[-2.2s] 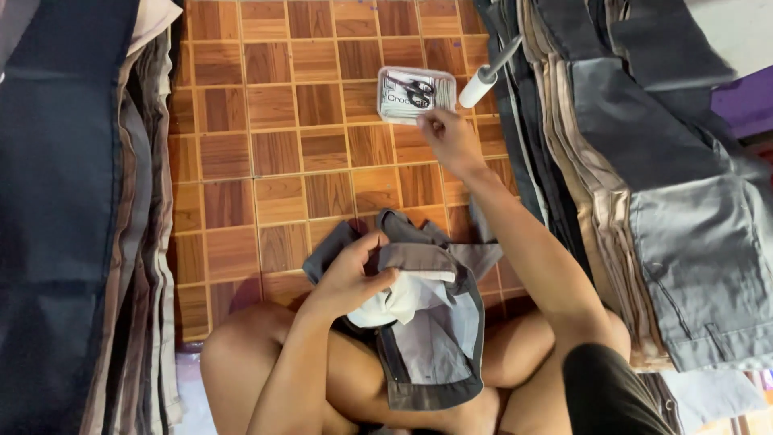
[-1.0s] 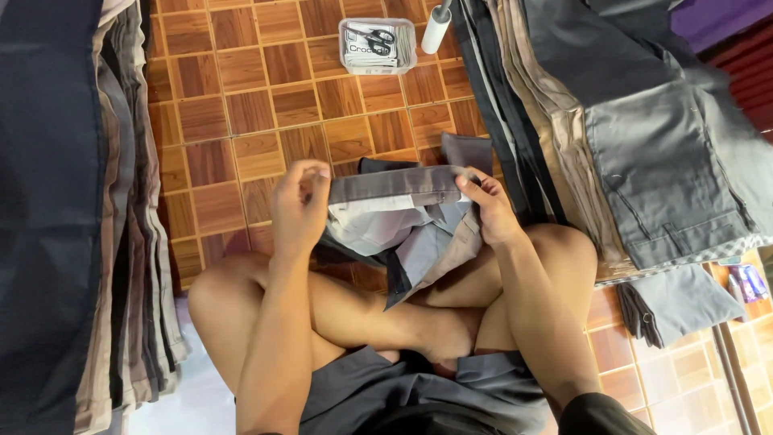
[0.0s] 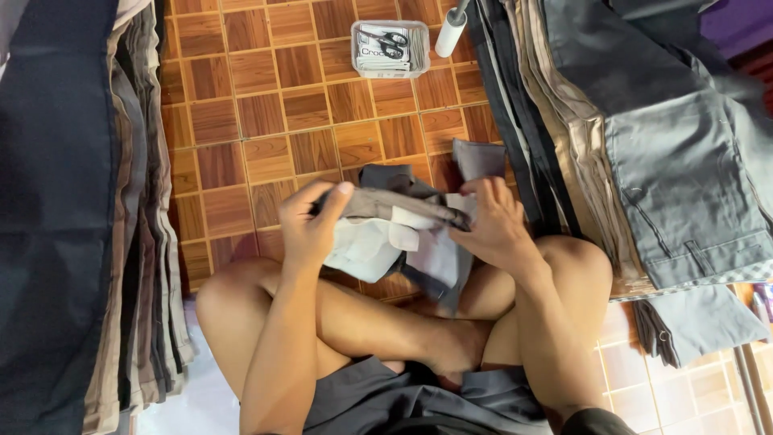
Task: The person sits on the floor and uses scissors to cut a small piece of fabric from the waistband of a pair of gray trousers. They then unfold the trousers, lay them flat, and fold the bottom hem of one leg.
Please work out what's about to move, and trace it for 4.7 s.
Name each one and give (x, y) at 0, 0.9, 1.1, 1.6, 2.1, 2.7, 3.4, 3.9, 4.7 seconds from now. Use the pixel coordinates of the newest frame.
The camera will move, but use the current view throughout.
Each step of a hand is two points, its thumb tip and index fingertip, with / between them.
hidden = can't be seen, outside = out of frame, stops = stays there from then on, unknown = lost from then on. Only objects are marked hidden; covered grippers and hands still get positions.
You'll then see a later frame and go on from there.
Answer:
gray trousers: (405, 227) (407, 218) (408, 218) (413, 217) (414, 210) (410, 224) (399, 216) (405, 195) (425, 191)
left hand: (348, 185)/(347, 203) (321, 187)/(310, 218) (317, 183)/(316, 208) (403, 201)/(403, 179) (369, 166)/(371, 188) (419, 214)/(417, 211) (377, 184)/(384, 185) (336, 151)/(327, 143) (372, 186)/(373, 172)
right hand: (458, 221)/(468, 198) (509, 176)/(513, 209) (508, 176)/(504, 210) (470, 191)/(469, 222) (472, 182)/(465, 188) (456, 181)/(442, 189) (437, 221)/(430, 216) (468, 195)/(469, 189) (504, 161)/(471, 162)

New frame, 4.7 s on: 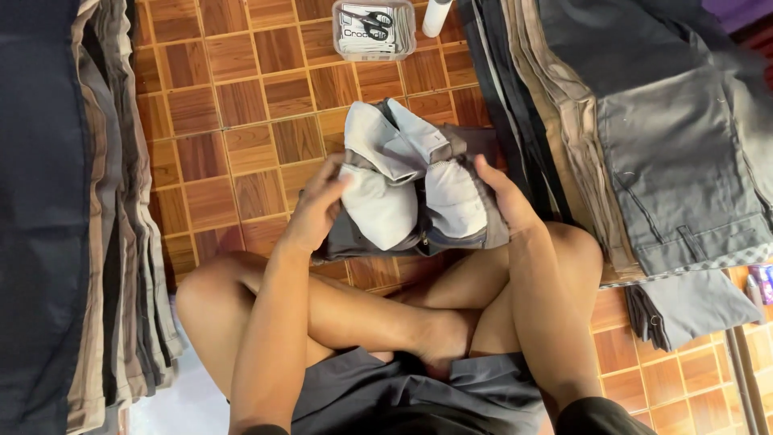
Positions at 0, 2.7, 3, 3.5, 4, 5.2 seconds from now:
gray trousers: (408, 181) (345, 178) (298, 201) (310, 183) (294, 180) (316, 198)
left hand: (353, 177)/(354, 162) (191, 195)/(201, 156) (168, 220)/(177, 192) (264, 180)/(238, 193) (174, 189)/(200, 215) (281, 167)/(281, 155)
right hand: (488, 149)/(456, 150) outside (345, 217)/(356, 196) (381, 209)/(385, 190) (440, 208)/(426, 185) (421, 218)/(431, 195)

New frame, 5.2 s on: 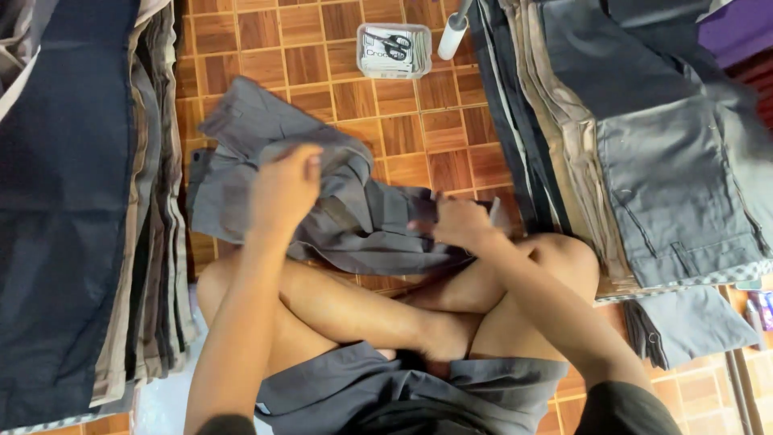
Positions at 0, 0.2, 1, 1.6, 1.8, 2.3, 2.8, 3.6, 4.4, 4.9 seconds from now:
gray trousers: (332, 199) (330, 195) (279, 162) (286, 165) (278, 167) (269, 168) (271, 164) stops
left hand: (305, 168)/(305, 157) (335, 166)/(338, 139) (388, 201)/(390, 199) (402, 208)/(388, 188) (407, 235)/(383, 227) (404, 195)/(388, 202) (402, 193)/(394, 195) (404, 194)/(408, 208) (396, 204)/(399, 215) (399, 204)/(392, 224)
right hand: (429, 224)/(439, 204) (467, 199)/(467, 189) (452, 246)/(453, 240) (473, 176)/(477, 164) (448, 206)/(448, 175) (426, 200)/(431, 186) (429, 185)/(431, 189) (420, 195)/(429, 191) (450, 180)/(449, 190) (470, 168)/(453, 177)

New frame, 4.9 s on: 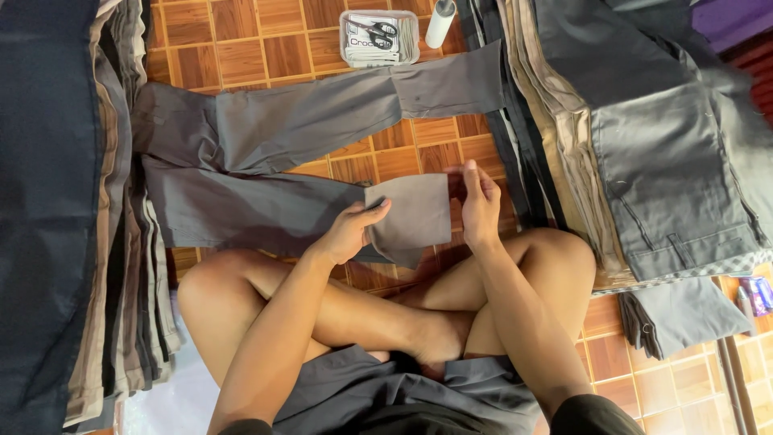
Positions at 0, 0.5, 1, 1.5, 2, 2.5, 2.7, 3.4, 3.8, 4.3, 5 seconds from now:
left hand: (388, 204)/(382, 224) (378, 195)/(387, 176) (391, 197)/(389, 204) (371, 179)/(372, 180) (408, 220)/(394, 228) (381, 201)/(383, 200) (370, 186)/(367, 193) (388, 181)/(383, 213) (396, 211)/(385, 245) (369, 199)/(375, 173) (379, 209)/(380, 182)
right hand: (462, 164)/(444, 174) (421, 192)/(420, 186) (436, 184)/(434, 189) (459, 173)/(447, 185) (410, 208)/(408, 211) (425, 193)/(420, 188) (421, 195)/(415, 193) (430, 202)/(422, 198) (418, 221)/(413, 228) (429, 201)/(415, 198) (417, 198)/(412, 190)

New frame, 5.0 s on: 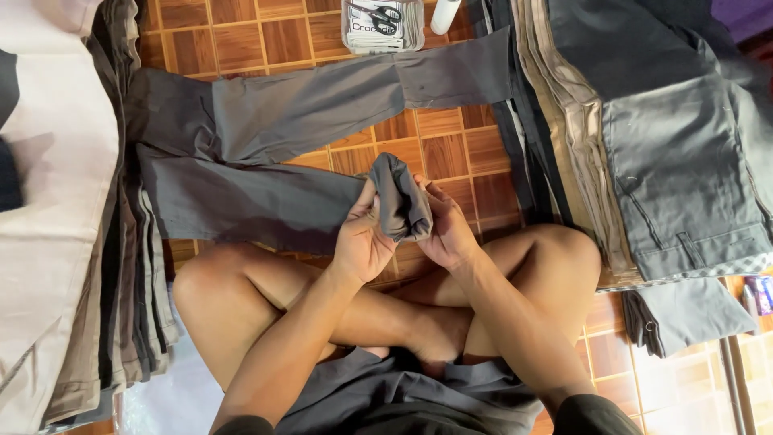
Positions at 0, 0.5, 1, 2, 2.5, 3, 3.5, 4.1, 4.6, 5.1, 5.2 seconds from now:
gray trousers: (251, 157) (250, 156) (247, 151) (207, 130) (224, 150) (234, 156) (237, 151) (234, 152) (234, 152) (227, 148) (228, 147)
black-handled scissors: (378, 17) (378, 17) (378, 17) outside (408, 175) (413, 192) (392, 199) (387, 200) (390, 197) (432, 155) (417, 121)
left hand: (378, 201)/(380, 173) (386, 195)/(359, 152) (393, 209)/(393, 205) (303, 151)/(316, 169) (359, 185)/(365, 187) (360, 187)/(366, 189) (365, 184)/(369, 185) (369, 184)/(374, 183) (367, 185)/(371, 181) (361, 176)/(363, 171) (358, 174)/(360, 169)
right hand: (418, 190)/(413, 182) (406, 214)/(409, 192) (400, 217)/(412, 204) (392, 21)/(394, 6) (450, 186)/(428, 171) (409, 210)/(406, 178) (395, 225)/(402, 191) (398, 225)/(407, 197) (403, 217)/(405, 192) (421, 164)/(432, 143) (410, 130)/(420, 109)

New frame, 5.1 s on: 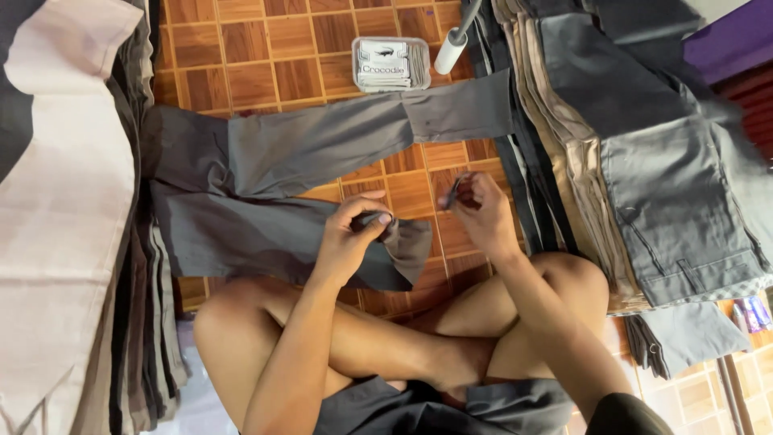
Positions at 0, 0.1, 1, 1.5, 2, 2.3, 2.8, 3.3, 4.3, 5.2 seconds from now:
black-handled scissors: (457, 193) (440, 161) (385, 51) stops
left hand: (389, 214)/(390, 209) (384, 211)/(385, 207) (375, 190)/(377, 195) (397, 216)/(398, 228) (409, 226)/(409, 218) (406, 227)/(404, 211) (398, 212)/(398, 208) (406, 243)/(413, 195) (416, 238)/(413, 228) (385, 209)/(392, 202)
right hand: (440, 199)/(451, 180) (428, 167)/(438, 148) (415, 161)/(413, 165) (426, 240)/(423, 229) (428, 224)/(427, 221) (447, 222)/(446, 219) (511, 225)/(520, 231) (428, 235)/(422, 240) (438, 233)/(446, 223) (430, 224)/(428, 232)

